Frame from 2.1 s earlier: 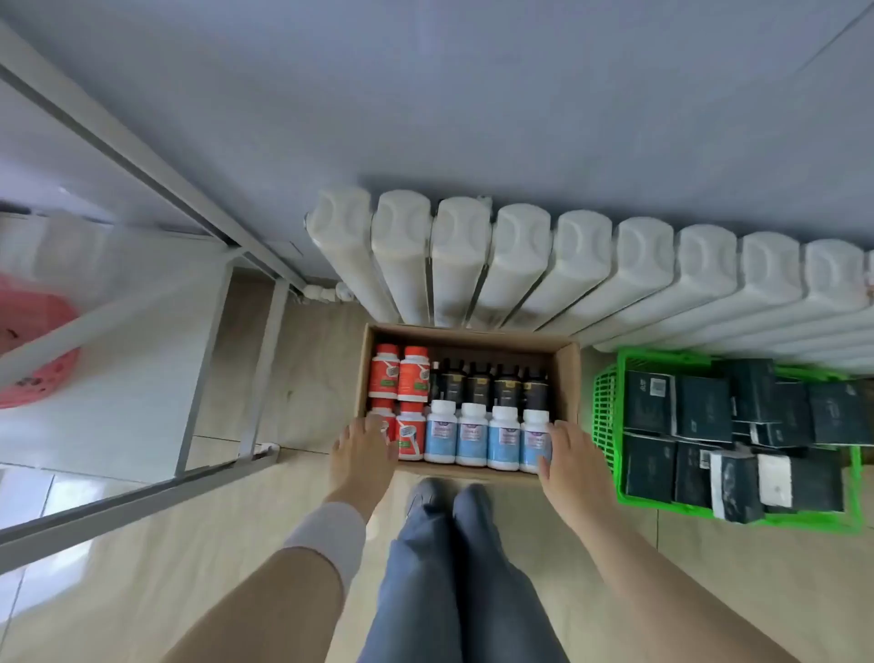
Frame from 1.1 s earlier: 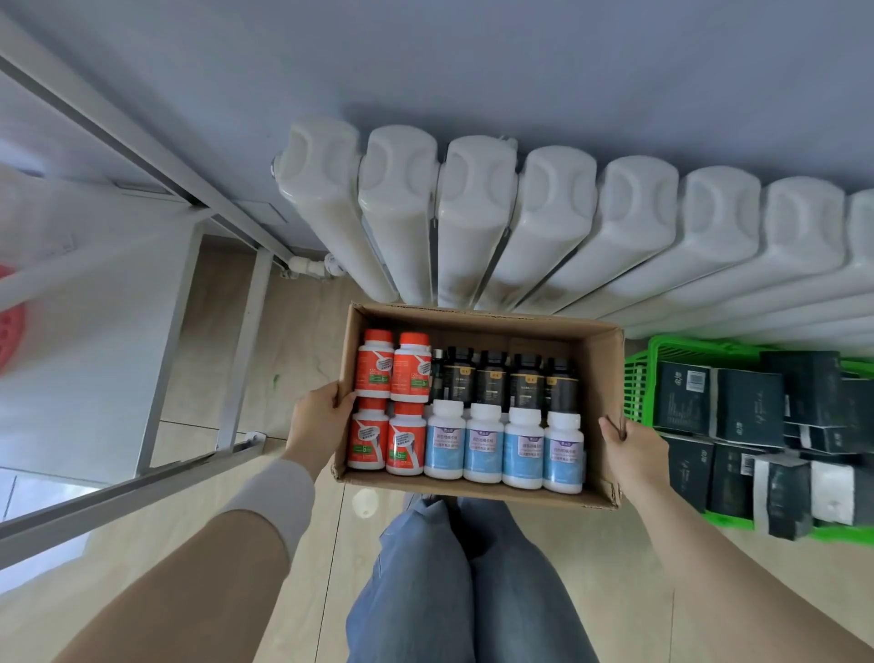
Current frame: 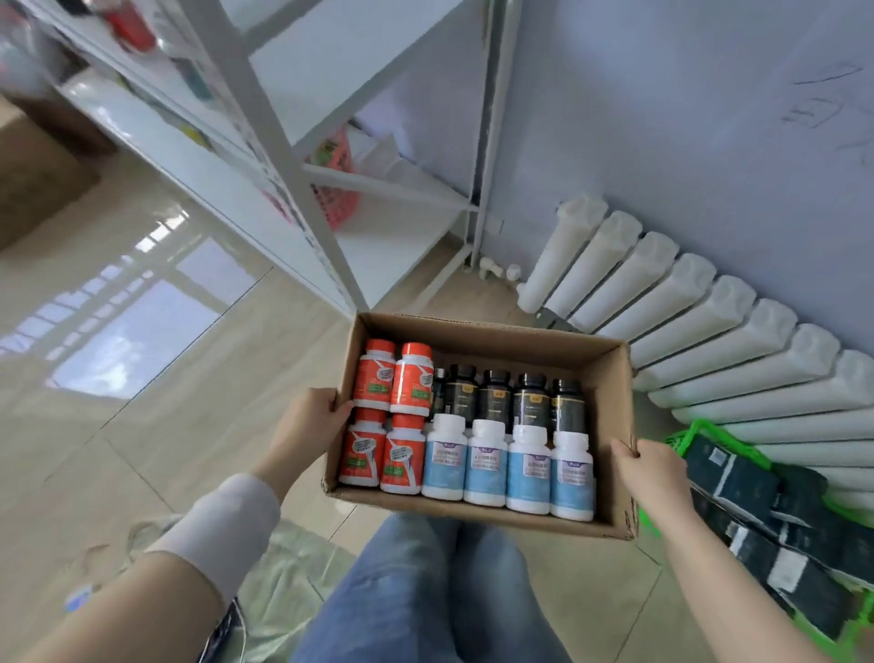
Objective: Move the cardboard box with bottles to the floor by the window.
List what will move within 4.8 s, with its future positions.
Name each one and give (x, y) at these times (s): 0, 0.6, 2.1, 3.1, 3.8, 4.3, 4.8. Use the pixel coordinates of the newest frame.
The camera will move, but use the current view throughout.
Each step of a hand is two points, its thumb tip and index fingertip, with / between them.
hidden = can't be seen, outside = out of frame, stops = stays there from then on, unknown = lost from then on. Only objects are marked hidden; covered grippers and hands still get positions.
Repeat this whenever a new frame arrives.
open cardboard box of bottles: (483, 424) (148, 422) outside outside outside outside outside
white bottle with blue label: (574, 476) (242, 420) outside outside outside outside outside
white bottle with blue label: (529, 470) (211, 436) outside outside outside outside outside
white bottle with blue label: (486, 463) (171, 454) outside outside outside outside outside
white bottle with blue label: (444, 458) (110, 476) outside outside outside outside outside
orange bottle with orange cap: (412, 380) (58, 419) outside outside outside outside outside
orange bottle with orange cap: (403, 455) (89, 496) outside outside outside outside outside
left hand: (346, 401)/(340, 423) outside outside outside outside outside outside
right hand: (619, 440)/(628, 475) (298, 356)/(301, 383) outside outside outside outside outside

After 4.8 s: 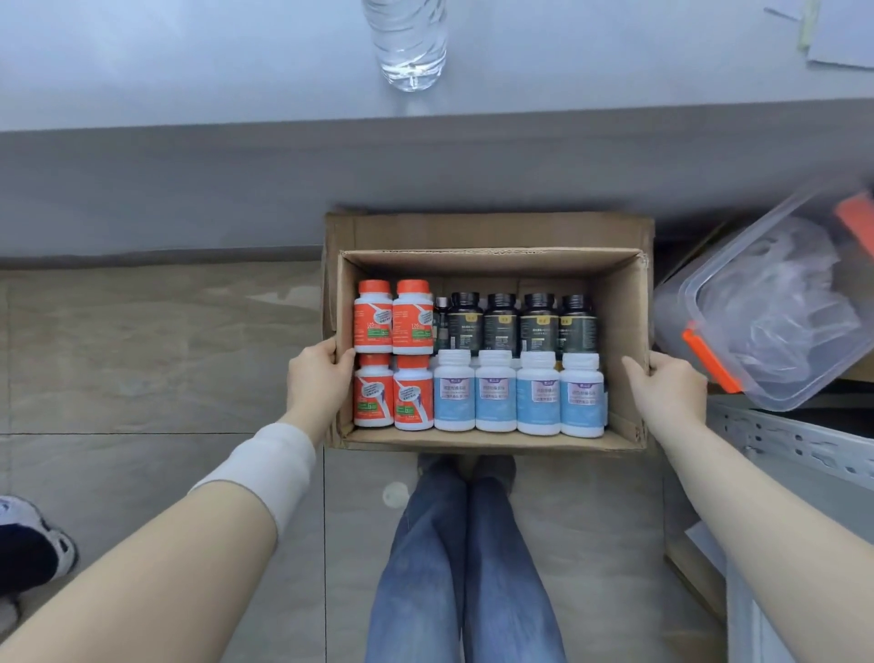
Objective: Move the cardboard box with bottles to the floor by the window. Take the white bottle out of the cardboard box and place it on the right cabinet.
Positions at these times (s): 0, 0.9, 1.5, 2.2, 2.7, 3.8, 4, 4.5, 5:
white bottle with blue label: (582, 395) (587, 393) (580, 389) outside hidden hidden hidden hidden hidden
white bottle with blue label: (538, 394) (544, 391) (541, 391) outside hidden hidden hidden hidden hidden
left hand: (348, 346)/(352, 358) (511, 356)/(503, 334) (551, 358)/(530, 340) (683, 590)/(669, 504) unknown
right hand: (628, 356)/(631, 370) (591, 407)/(628, 370) (567, 400)/(598, 392) outside/(808, 648) unknown

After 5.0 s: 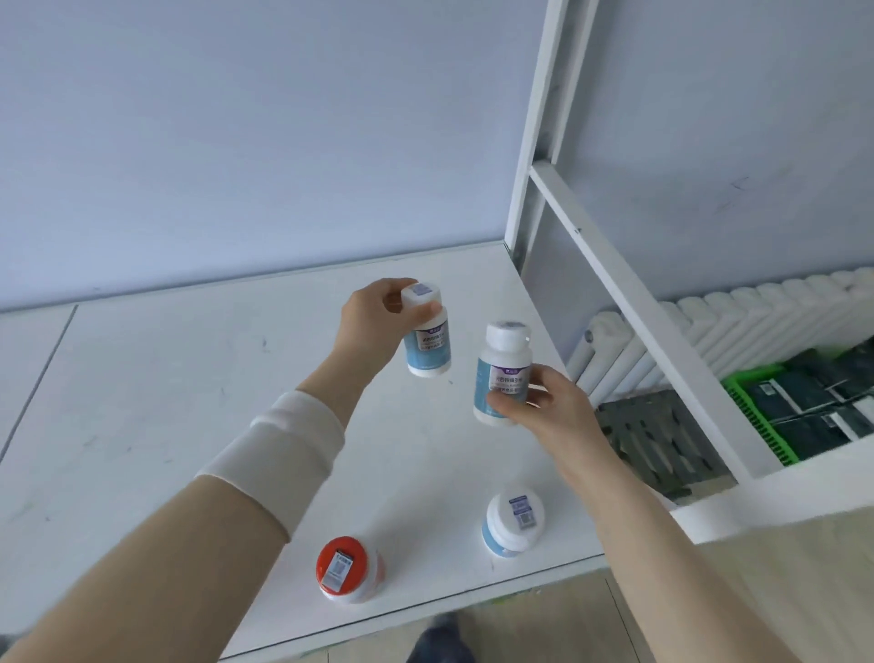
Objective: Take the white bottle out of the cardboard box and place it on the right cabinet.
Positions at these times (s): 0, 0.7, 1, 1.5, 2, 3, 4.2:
white bottle with blue label: (503, 373) (467, 290) (457, 288) stops
white bottle with blue label: (425, 329) (448, 242) (447, 244) stops
left hand: (434, 304)/(417, 282) (455, 237)/(449, 215) (454, 247)/(451, 222) (456, 246)/(444, 218) (395, 284)/(383, 231) unknown
right hand: (488, 395)/(501, 367) (456, 311)/(474, 282) (449, 314)/(462, 284) (451, 319)/(465, 287) (477, 306)/(497, 237) unknown

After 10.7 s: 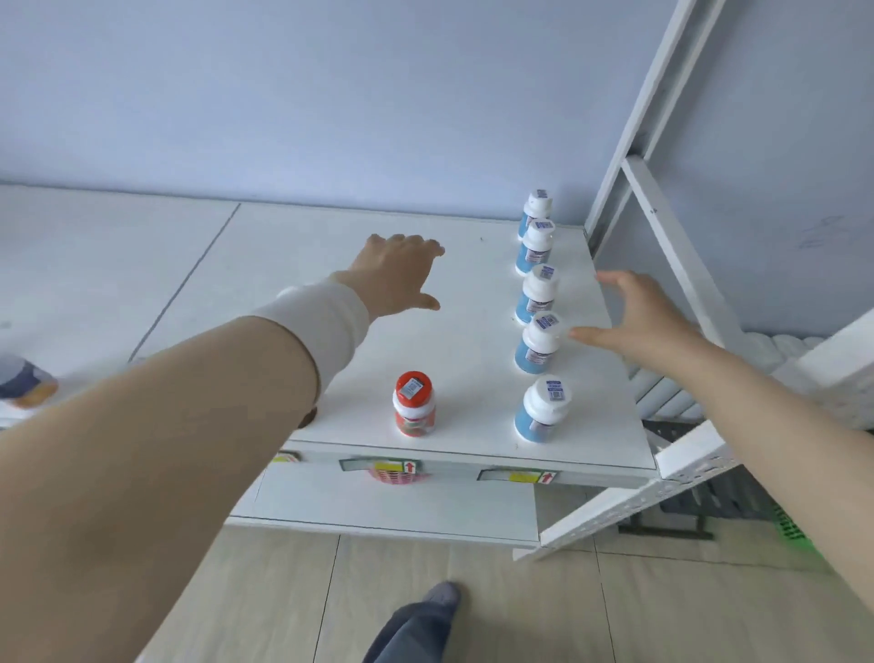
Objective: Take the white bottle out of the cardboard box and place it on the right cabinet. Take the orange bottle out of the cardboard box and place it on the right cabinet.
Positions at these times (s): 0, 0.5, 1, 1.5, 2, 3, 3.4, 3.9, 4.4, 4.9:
left hand: (440, 294)/(438, 238) outside outside outside outside outside outside outside outside outside
right hand: (565, 334)/(590, 272) (177, 342)/(170, 270) outside outside outside outside outside outside outside outside

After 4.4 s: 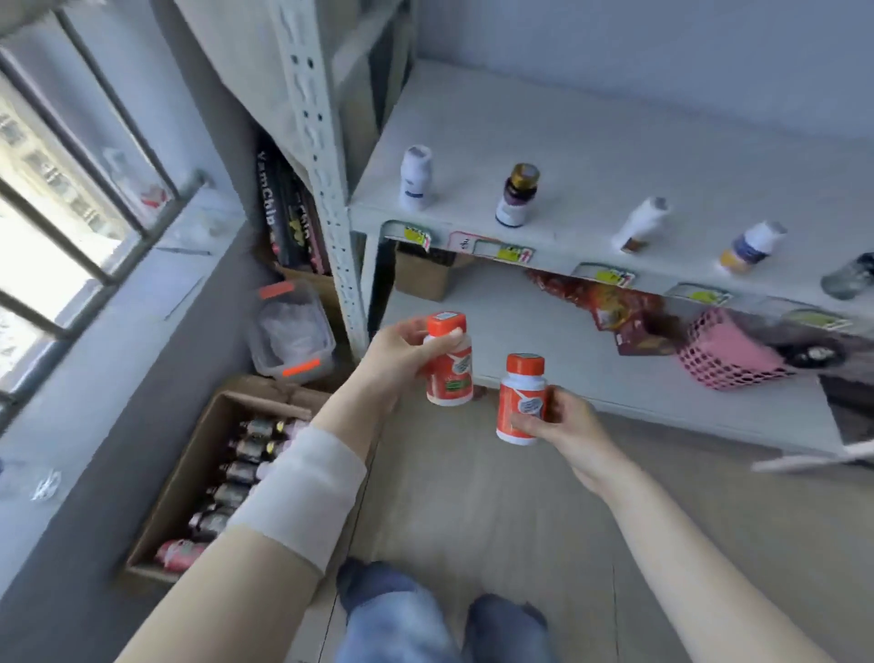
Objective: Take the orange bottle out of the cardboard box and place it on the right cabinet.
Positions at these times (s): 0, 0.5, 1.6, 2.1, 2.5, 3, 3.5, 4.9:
orange bottle with orange cap: (448, 360) outside outside outside outside outside outside hidden
orange bottle with orange cap: (520, 399) outside outside outside outside outside outside hidden
left hand: (458, 337)/(452, 330) outside outside outside outside outside outside (537, 656)/(463, 631)
right hand: (507, 424)/(513, 395) outside outside outside outside outside outside (585, 515)/(523, 467)

